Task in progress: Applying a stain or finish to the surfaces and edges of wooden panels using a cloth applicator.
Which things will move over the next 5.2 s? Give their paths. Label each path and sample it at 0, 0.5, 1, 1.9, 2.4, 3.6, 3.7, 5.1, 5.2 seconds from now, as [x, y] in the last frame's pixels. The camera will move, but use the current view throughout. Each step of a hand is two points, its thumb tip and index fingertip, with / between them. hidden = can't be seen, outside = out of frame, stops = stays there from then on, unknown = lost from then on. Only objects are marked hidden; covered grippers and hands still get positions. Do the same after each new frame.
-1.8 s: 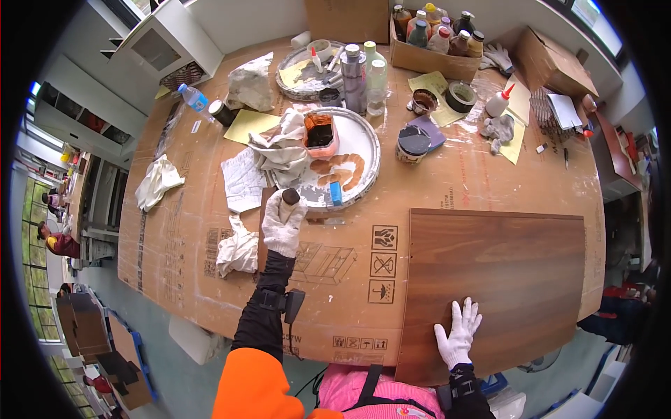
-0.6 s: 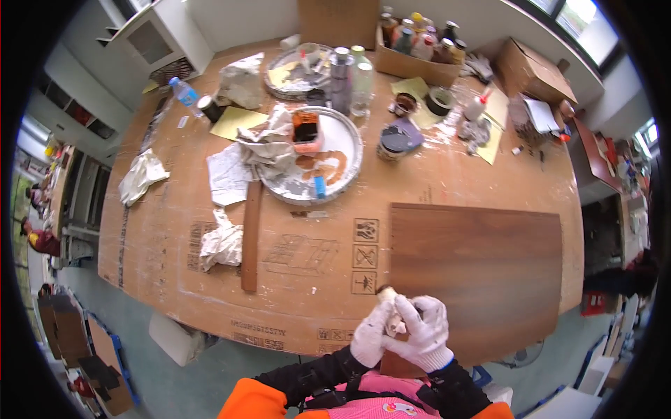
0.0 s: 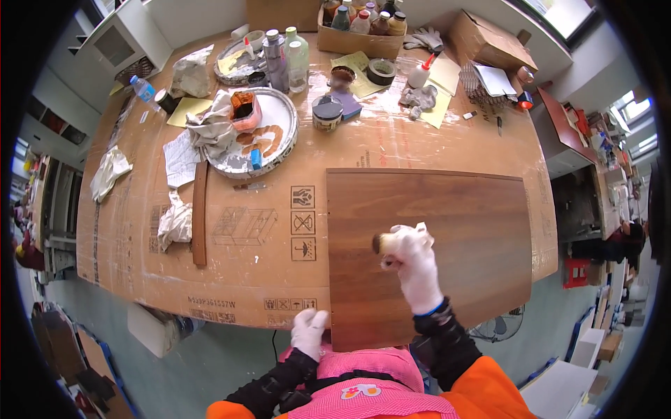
white cloth applicator with stained tip: [394, 244] [387, 195] [265, 83] [253, 104] [248, 104] [281, 88] [275, 90] [249, 104] [248, 104]
left hand: [327, 321]/[320, 313] [336, 338]/[326, 332] [231, 160]/[217, 149] [248, 132]/[240, 118] stops
right hand: [404, 238]/[397, 233] [402, 178]/[385, 185] [260, 92]/[268, 78] [253, 113]/[250, 99] [249, 113]/[246, 100] [282, 75]/[280, 82] [278, 75]/[280, 80] [249, 113]/[246, 98] [249, 114]/[246, 99]

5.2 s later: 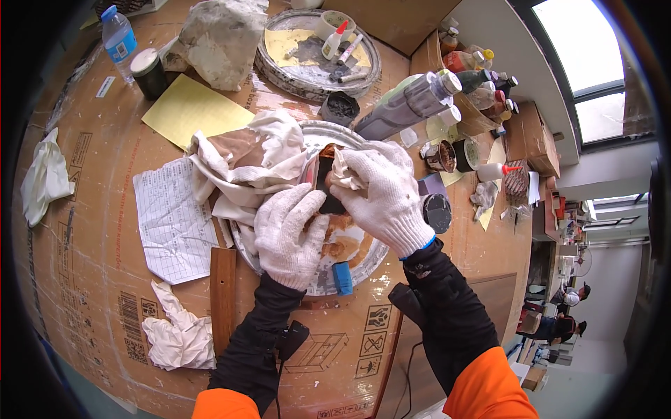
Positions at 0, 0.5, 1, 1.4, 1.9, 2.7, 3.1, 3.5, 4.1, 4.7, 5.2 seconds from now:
white cloth applicator with stained tip: [345, 171] [384, 159] [416, 194] [370, 218] [395, 208] [362, 220] [458, 275] [475, 333] [399, 379] [429, 271] [415, 271]
left hand: [321, 219]/[318, 196] [322, 220]/[319, 197] [319, 218]/[318, 196] [319, 217]/[318, 195] [320, 216]/[318, 193] [262, 330]/[276, 289] outside [376, 416]/[360, 408] [376, 415]/[370, 413] outside outside
right hand: [339, 191]/[344, 160] [395, 160]/[388, 150] [431, 184]/[419, 178] [365, 227]/[376, 200] [381, 213]/[393, 201] [362, 223]/[367, 210] [468, 275]/[462, 261] [470, 346]/[471, 324] [402, 382]/[384, 369] [419, 284]/[426, 258] [410, 285]/[414, 261]

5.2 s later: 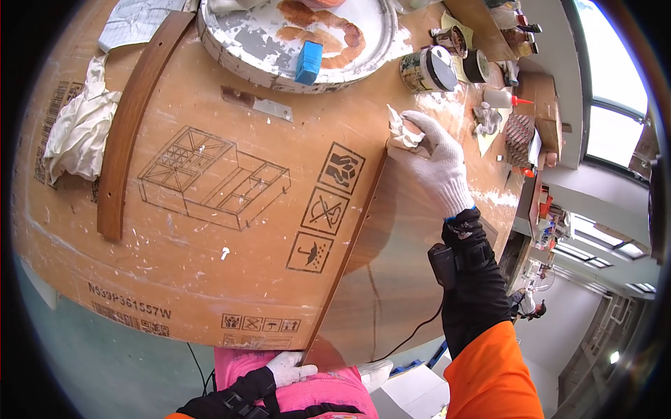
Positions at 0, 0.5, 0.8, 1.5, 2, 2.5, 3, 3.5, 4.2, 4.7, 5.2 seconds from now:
white cloth applicator with stained tip: [404, 133] [350, 257] [410, 128] [387, 201] [367, 225] [385, 188] [365, 259] [309, 347] [294, 388] [312, 347] [326, 360]
right hand: [394, 150]/[404, 119] [350, 259]/[350, 234] [395, 147]/[410, 117] [375, 208]/[394, 180] [365, 221]/[369, 198] [376, 200]/[392, 172] [351, 264]/[370, 241] [310, 347]/[317, 347] [296, 387]/[297, 386] [312, 349]/[312, 343] [319, 365]/[325, 351]

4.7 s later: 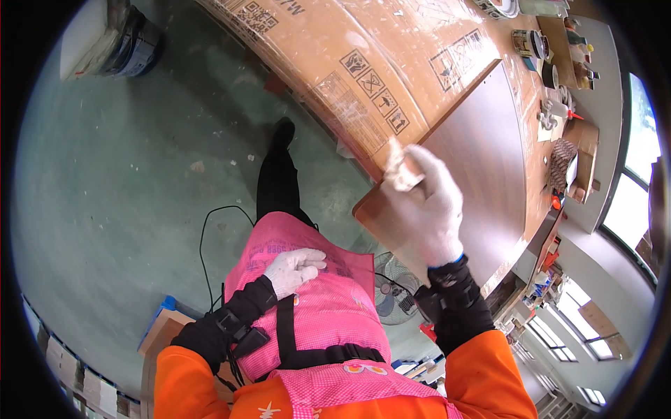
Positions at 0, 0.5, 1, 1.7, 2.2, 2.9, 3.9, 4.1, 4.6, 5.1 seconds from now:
white cloth applicator with stained tip: [399, 170] [408, 195] [353, 232] [346, 243] [429, 290] [381, 276] [357, 251] [377, 267] [353, 248] [384, 271]
left hand: [313, 272]/[322, 257] [316, 274]/[324, 258] [317, 272]/[323, 258] [312, 274]/[318, 262] [337, 156]/[350, 142] [392, 139]/[434, 119] [395, 135]/[436, 123] stops
right hand: [391, 181]/[411, 153] [396, 200]/[413, 180] [353, 239]/[357, 212] [352, 247]/[360, 224] [421, 291]/[435, 288] [378, 259]/[390, 280] [351, 233]/[379, 255] [368, 252]/[387, 266] [341, 229]/[380, 252] [378, 261]/[393, 272]

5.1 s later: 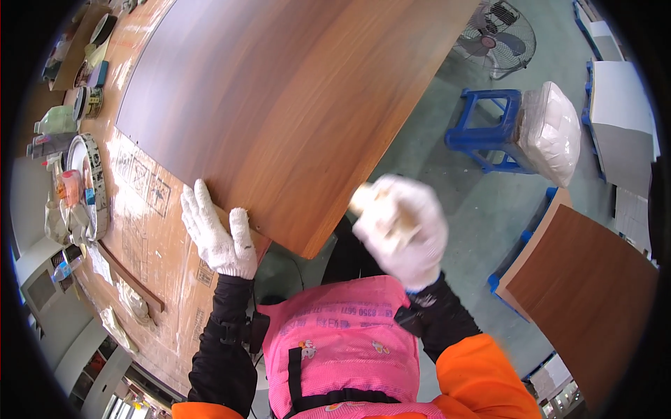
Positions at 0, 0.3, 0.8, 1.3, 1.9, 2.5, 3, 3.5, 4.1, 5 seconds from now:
white cloth applicator with stained tip: [382, 214] [384, 199] [399, 188] [483, 55] [409, 165] [456, 101] [463, 82] [465, 81] [490, 33] [495, 16]
left hand: [234, 210]/[198, 183] [236, 213]/[196, 186] [231, 219]/[194, 192] [226, 227]/[191, 200] [221, 227]/[189, 202] [222, 223]/[190, 197] [224, 224]/[190, 198] [224, 224]/[190, 199] [222, 228]/[188, 206] [223, 234]/[186, 213]
right hand: [366, 224]/[383, 199] [366, 209]/[387, 177] [382, 193]/[412, 157] [467, 69]/[495, 40] [395, 168]/[415, 141] [428, 107]/[466, 83] [437, 93]/[468, 68] [441, 93]/[469, 69] [471, 40]/[497, 25] [478, 18]/[497, 6]

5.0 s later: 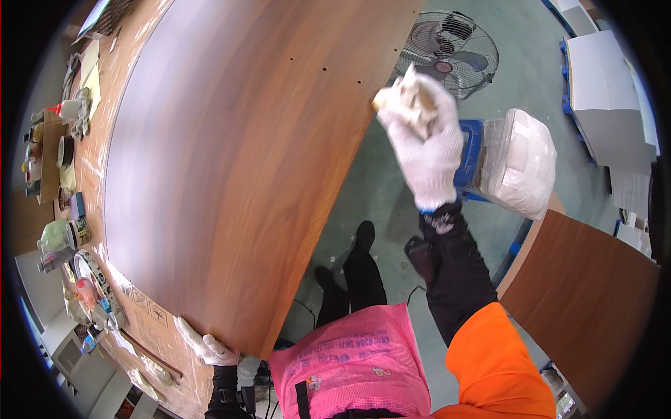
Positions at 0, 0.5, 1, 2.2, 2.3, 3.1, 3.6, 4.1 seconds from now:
white cloth applicator with stained tip: [408, 103] [330, 315] [363, 245] [361, 258] [352, 256] [349, 270] [339, 283] [337, 290]
right hand: [384, 114]/[412, 83] [325, 324]/[330, 299] [338, 257]/[374, 222] [336, 265]/[369, 234] [334, 266]/[363, 232] [332, 277]/[350, 250] [323, 288]/[336, 267] [320, 296]/[339, 274]

